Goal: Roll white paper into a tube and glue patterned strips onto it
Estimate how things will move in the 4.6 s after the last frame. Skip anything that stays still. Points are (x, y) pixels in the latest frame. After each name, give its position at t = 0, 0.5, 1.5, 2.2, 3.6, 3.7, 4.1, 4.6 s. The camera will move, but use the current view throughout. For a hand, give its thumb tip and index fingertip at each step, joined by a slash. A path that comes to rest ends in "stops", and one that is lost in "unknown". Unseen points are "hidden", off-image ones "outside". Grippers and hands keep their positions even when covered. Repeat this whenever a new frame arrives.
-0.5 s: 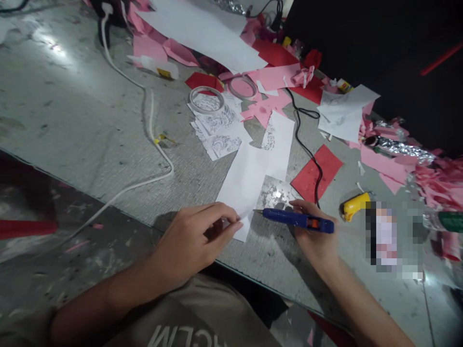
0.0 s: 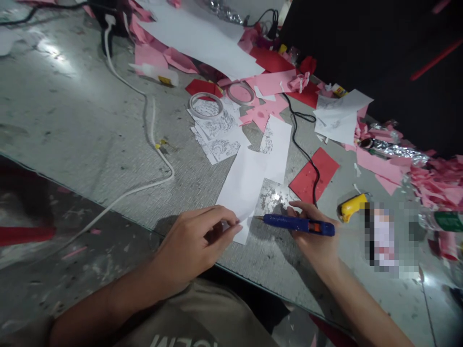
blue hot glue gun: (298, 225) (310, 224) (310, 233) (299, 229) (297, 232) (298, 232) stops
right hand: (288, 211)/(287, 207) (290, 216)/(294, 206) (291, 233)/(295, 235) (291, 231)/(300, 239) (291, 234)/(302, 242) (291, 234)/(302, 243) (293, 236)/(304, 244) (294, 237)/(304, 246)

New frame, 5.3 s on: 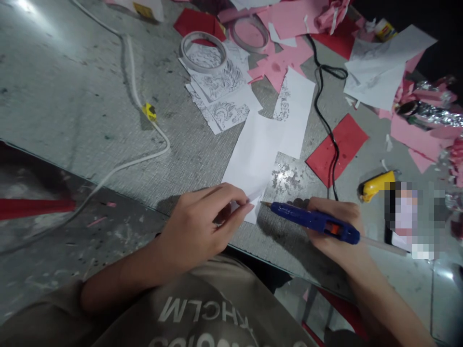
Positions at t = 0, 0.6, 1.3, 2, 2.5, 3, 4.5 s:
blue hot glue gun: (313, 221) (314, 226) (312, 231) (313, 234) (311, 235) (312, 238) (333, 233)
right hand: (307, 222)/(320, 230) (303, 225)/(322, 234) (305, 231)/(323, 237) (304, 233)/(321, 239) (304, 235)/(321, 240) (312, 243)/(324, 249) (332, 245)/(363, 259)

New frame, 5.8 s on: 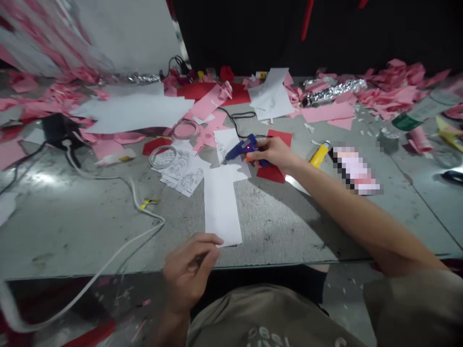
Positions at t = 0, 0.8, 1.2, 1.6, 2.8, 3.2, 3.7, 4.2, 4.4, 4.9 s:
folded plain white paper: (222, 205) (218, 206) (240, 227) (238, 231) (262, 233) stops
left hand: (212, 247)/(218, 258) (227, 247)/(232, 242) (262, 281)/(271, 253) (217, 232)/(225, 217) (224, 247)/(245, 233) (226, 247)/(244, 232) (222, 246)/(243, 231) (221, 248)/(242, 231) (221, 251)/(242, 231) (218, 253)/(240, 231)
right hand: (245, 158)/(249, 156) (273, 200)/(265, 196) (286, 281)/(273, 272) (268, 293)/(258, 273) (282, 253)/(271, 233) (283, 248)/(272, 229) (285, 245)/(275, 227) (287, 243)/(275, 229) (289, 241)/(279, 229) (293, 238)/(282, 230)

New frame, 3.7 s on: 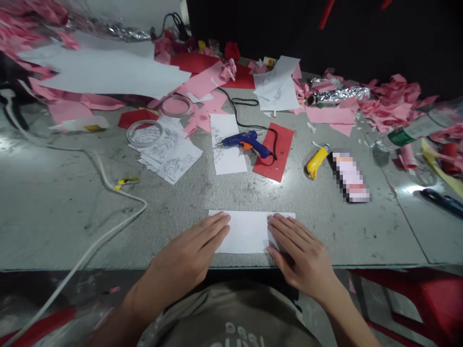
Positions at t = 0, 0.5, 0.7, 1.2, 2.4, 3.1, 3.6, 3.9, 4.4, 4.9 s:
left hand: (207, 243)/(232, 228) (204, 245)/(230, 228) (204, 248)/(230, 228) (201, 250)/(228, 227) (211, 242)/(231, 230) (212, 241)/(233, 230) (211, 241)/(234, 225) (212, 241)/(232, 227) (212, 243)/(234, 228) (213, 249)/(242, 232)
right hand: (274, 246)/(266, 227) (276, 244)/(267, 229) (279, 242)/(270, 230) (283, 239)/(273, 231) (278, 236)/(278, 219) (288, 230)/(288, 222) (299, 228)/(295, 220) (304, 229)/(305, 226) (255, 253)/(248, 226) (255, 253)/(246, 223)

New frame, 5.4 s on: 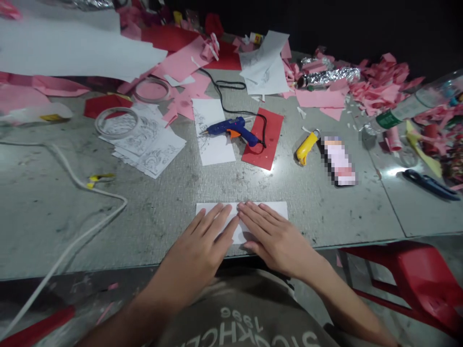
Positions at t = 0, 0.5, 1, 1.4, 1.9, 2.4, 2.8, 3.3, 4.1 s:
blue hot glue gun: (231, 127) (231, 127) (231, 127) (231, 127) (228, 130) outside outside outside (277, 100)
red paper rectangle: (263, 139) (263, 139) (263, 139) (263, 139) (263, 139) (281, 105) (286, 109) (267, 139) (258, 133)
white paper strip with printed pattern: (213, 132) (213, 132) (213, 132) (213, 132) (213, 132) (210, 129) (198, 120) stops
left hand: (223, 239)/(239, 219) (210, 241)/(220, 218) (210, 237)/(219, 216) (219, 218)/(223, 208) (219, 172)/(219, 169) (219, 166)/(221, 162) (237, 159)/(250, 138) (256, 158)/(263, 152) (232, 145)/(235, 142)
right hand: (246, 242)/(236, 214) (248, 241)/(237, 213) (248, 241)/(237, 215) (259, 202)/(248, 188) (243, 132)/(248, 136) outside/(328, 2) outside outside (295, 106)/(289, 112)

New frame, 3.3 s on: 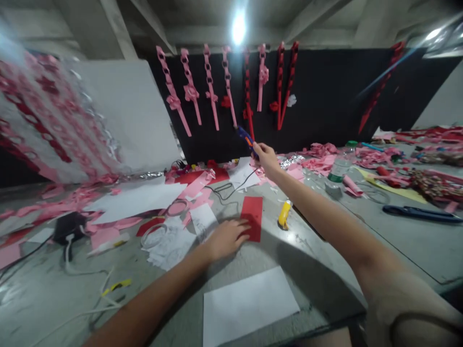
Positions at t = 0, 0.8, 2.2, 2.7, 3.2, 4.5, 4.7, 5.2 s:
blue hot glue gun: (247, 140) (251, 192) (260, 201) stops
red paper rectangle: (251, 218) (244, 215) (241, 223) stops
left hand: (249, 234)/(253, 227) (230, 229)/(232, 226) (238, 215)/(241, 217) (232, 209)/(232, 212) (232, 236)/(229, 245) (212, 253)/(212, 253) (214, 253)/(213, 252) (208, 247)/(206, 252)
right hand: (252, 139)/(255, 151) (262, 193)/(262, 195) (249, 224)/(247, 222) (250, 223)/(252, 226) stops

